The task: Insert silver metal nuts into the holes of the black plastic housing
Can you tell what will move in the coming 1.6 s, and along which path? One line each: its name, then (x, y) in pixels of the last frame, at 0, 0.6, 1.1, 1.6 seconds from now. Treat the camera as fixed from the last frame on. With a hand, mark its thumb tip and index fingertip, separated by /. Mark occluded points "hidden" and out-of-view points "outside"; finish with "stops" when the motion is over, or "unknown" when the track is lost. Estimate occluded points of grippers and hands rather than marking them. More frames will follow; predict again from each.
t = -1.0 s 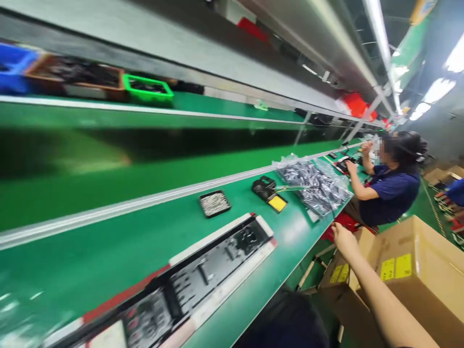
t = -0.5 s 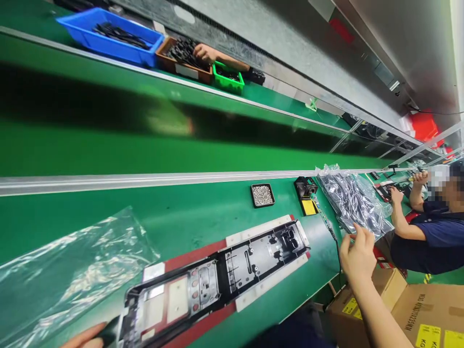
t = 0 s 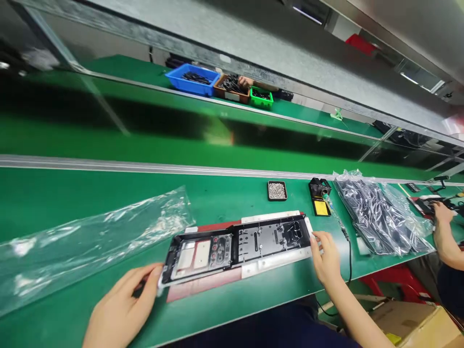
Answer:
black plastic housing: (236, 247) (231, 233) (233, 237) (234, 240)
soldering iron with green handle: (339, 223) (334, 214) (333, 208) (337, 212)
right hand: (313, 239)/(311, 235) (342, 243)/(337, 232) (343, 222)/(342, 216) (338, 232)/(338, 225)

